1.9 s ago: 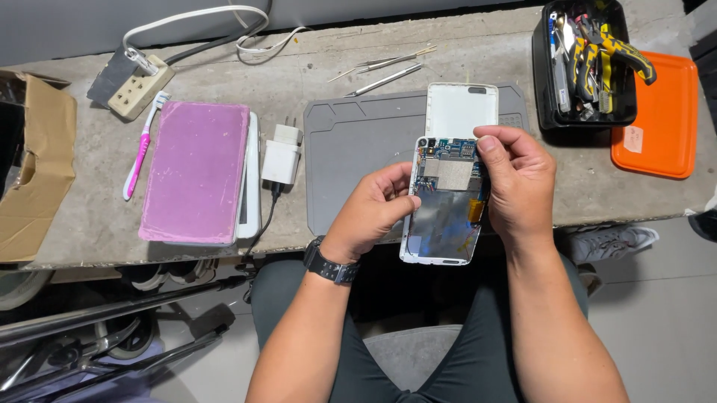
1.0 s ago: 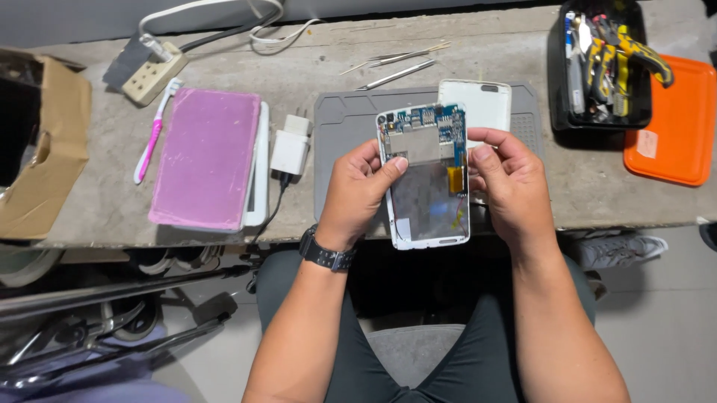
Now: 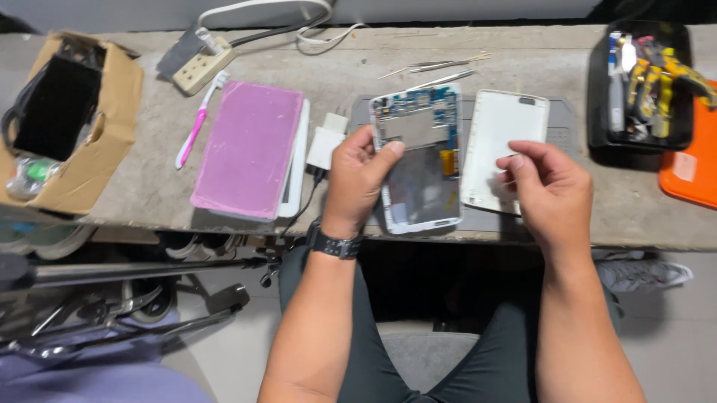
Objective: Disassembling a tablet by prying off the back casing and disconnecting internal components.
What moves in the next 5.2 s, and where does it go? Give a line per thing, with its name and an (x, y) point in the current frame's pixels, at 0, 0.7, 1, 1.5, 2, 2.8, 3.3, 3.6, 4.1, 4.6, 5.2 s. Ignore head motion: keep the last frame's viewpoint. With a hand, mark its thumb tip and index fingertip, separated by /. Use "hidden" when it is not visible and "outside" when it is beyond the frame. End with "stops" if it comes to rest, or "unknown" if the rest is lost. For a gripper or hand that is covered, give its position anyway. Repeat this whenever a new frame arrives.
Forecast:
opened tablet with exposed circuit board: (418, 159) (399, 166) (397, 165) (401, 168) (404, 170) (404, 171) (402, 171) (403, 173) (404, 175) (413, 174) (413, 173)
white tablet back cover: (504, 148) (504, 148) (523, 149) (537, 132) (556, 124) (558, 115) (560, 114) (555, 116) (549, 112) (535, 104) (525, 105)
left hand: (401, 144)/(401, 134) (381, 146)/(378, 136) (380, 144)/(377, 132) (382, 144)/(378, 135) (389, 144)/(385, 135) (387, 147)/(383, 137) (386, 147)/(382, 137) (386, 147)/(382, 138) (389, 149)/(386, 135) (394, 149)/(391, 148) (392, 150)/(389, 148)
right hand: (518, 157)/(510, 147) (549, 162)/(551, 146) (534, 177)/(542, 187) (560, 158)/(561, 163) (580, 147)/(578, 152) (584, 143)/(580, 151) (587, 145)/(584, 152) (585, 146)/(582, 151) (584, 138)/(581, 142) (585, 114)/(583, 121) (545, 133)/(547, 127)

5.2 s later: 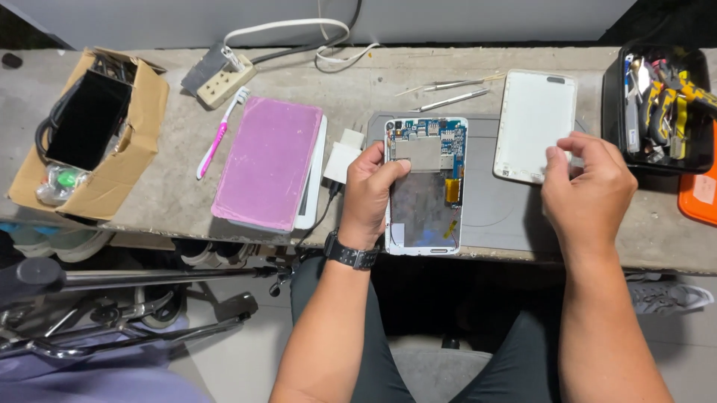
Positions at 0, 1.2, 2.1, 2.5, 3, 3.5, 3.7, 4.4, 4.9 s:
opened tablet with exposed circuit board: (426, 187) (428, 179) (445, 173) (444, 170) (443, 169) (468, 201) (473, 205) (477, 204) (479, 206)
left hand: (405, 164)/(402, 162) (412, 158)/(406, 150) (440, 165)/(426, 154) (431, 159)/(421, 153) (419, 155)/(413, 144) (463, 183)/(458, 163) (469, 188)/(466, 165) stops
right hand: (557, 150)/(560, 144) (475, 179)/(473, 163) (484, 177)/(490, 159) (480, 176)/(493, 156) (481, 180)/(490, 156) (513, 161)/(512, 144) (522, 159)/(514, 142) (536, 158)/(530, 140) (544, 156)/(535, 139)

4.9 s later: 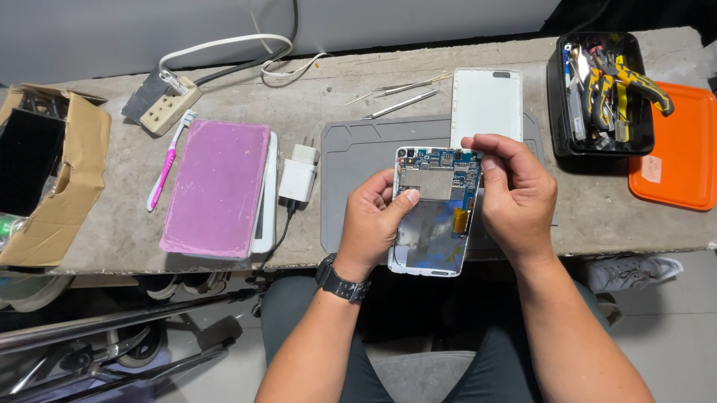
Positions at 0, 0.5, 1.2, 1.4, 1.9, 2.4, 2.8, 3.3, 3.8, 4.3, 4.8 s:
opened tablet with exposed circuit board: (434, 210) (434, 210) (434, 210) (434, 210) (436, 210) (419, 196) (412, 188) (409, 182) (406, 172) (408, 170) (417, 177)
left hand: (418, 191)/(416, 175) (419, 191)/(416, 174) (418, 190)/(415, 173) (417, 190)/(415, 172) (415, 189)/(414, 170) (392, 174)/(387, 161) (384, 169)/(376, 158) (387, 170)/(374, 155) (384, 171)/(369, 155) (395, 176)/(377, 155) (399, 179)/(383, 155)
right hand: (489, 155)/(477, 139) (491, 154)/(479, 138) (489, 153)/(483, 137) (488, 151)/(484, 135) (489, 151)/(489, 138) (473, 157)/(468, 146) (456, 164)/(450, 156) (456, 169)/(450, 161) (449, 169)/(441, 156) (448, 169)/(445, 148) (445, 180)/(440, 174)

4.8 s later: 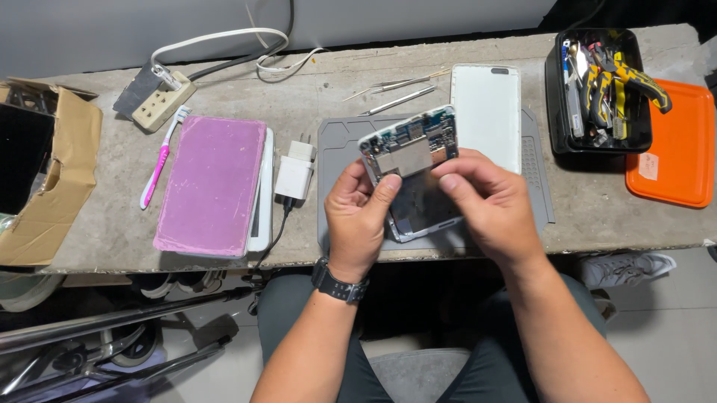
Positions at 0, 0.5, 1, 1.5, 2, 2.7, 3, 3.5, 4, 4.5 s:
opened tablet with exposed circuit board: (416, 176) (406, 180) (411, 181) (422, 184) (422, 185) (424, 190) (413, 188) (393, 199) (399, 207) (399, 206)
metal tweezers: (401, 84) (401, 84) (401, 84) (401, 84) (401, 84) (401, 84) (401, 84) (401, 84) (401, 84) (384, 86)
left hand: (397, 177)/(381, 153) (376, 170)/(366, 154) (388, 175)/(375, 154) (407, 186)/(390, 157) (411, 187)/(393, 157) (422, 198)/(399, 163) (391, 174)/(379, 156) (370, 169)/(366, 154) (382, 176)/(377, 157) (381, 174)/(377, 155)
right hand: (444, 178)/(439, 172) (475, 155)/(473, 150) (462, 167)/(459, 161) (461, 164)/(467, 160) (466, 163)/(468, 161) (463, 167)/(464, 163) (467, 166)/(464, 162) (521, 138)/(516, 129) (438, 115)/(431, 106) (394, 90)/(393, 83)

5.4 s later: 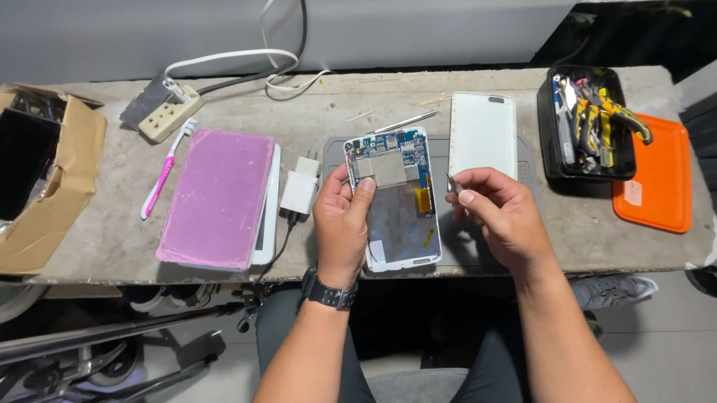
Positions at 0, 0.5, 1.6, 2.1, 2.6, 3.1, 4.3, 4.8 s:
opened tablet with exposed circuit board: (393, 200) (390, 197) (418, 201) (417, 192) (413, 185) (419, 185) (423, 188) (413, 199)
metal tweezers: (457, 190) (448, 196) (482, 199) (489, 196) (491, 199) (484, 204) (500, 201) (487, 207)
left hand: (365, 181)/(356, 164) (360, 172)/(351, 160) (408, 191)/(387, 173) (406, 192)/(386, 173) (402, 190)/(382, 173) (407, 199)/(388, 179) (416, 200)/(395, 176) (431, 202)/(420, 188)
right hand: (461, 194)/(455, 180) (447, 201)/(444, 189) (453, 188)/(452, 175) (458, 185)/(459, 171) (449, 197)/(460, 171) (451, 188)/(463, 167) (457, 188)/(465, 170) (447, 194)/(455, 175)

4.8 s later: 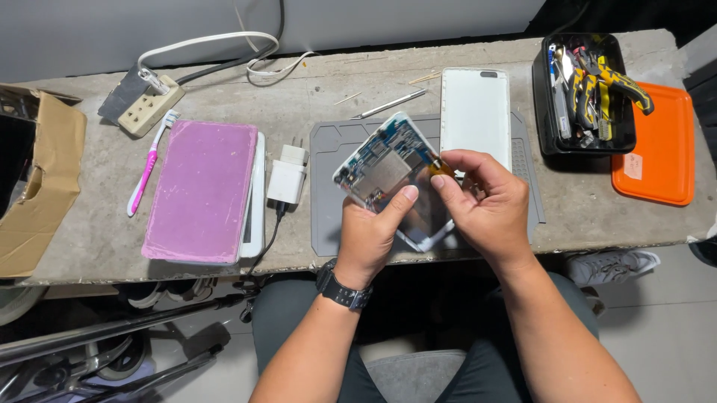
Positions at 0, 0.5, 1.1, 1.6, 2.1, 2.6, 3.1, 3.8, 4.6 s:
opened tablet with exposed circuit board: (399, 184) (391, 194) (402, 238) (405, 148) (362, 152) (339, 148) (350, 149) (350, 148) (357, 148)
metal tweezers: (474, 188) (471, 191) (469, 194) (455, 192) (441, 190) (410, 204) (441, 166) (437, 173) (439, 175)
left hand: (417, 185)/(406, 171) (410, 180)/(395, 171) (402, 192)/(413, 192) (320, 170)/(397, 146) (351, 156)/(368, 162) (321, 156)/(338, 161) (335, 159)/(359, 157) (342, 165)/(362, 167) (353, 171)/(378, 173)
right hand: (435, 177)/(443, 157) (431, 194)/(435, 171) (467, 164)/(447, 160) (488, 147)/(494, 141) (455, 162)/(455, 152) (419, 212)/(420, 190) (451, 162)/(442, 160) (433, 176)/(438, 167) (430, 175)/(438, 170)

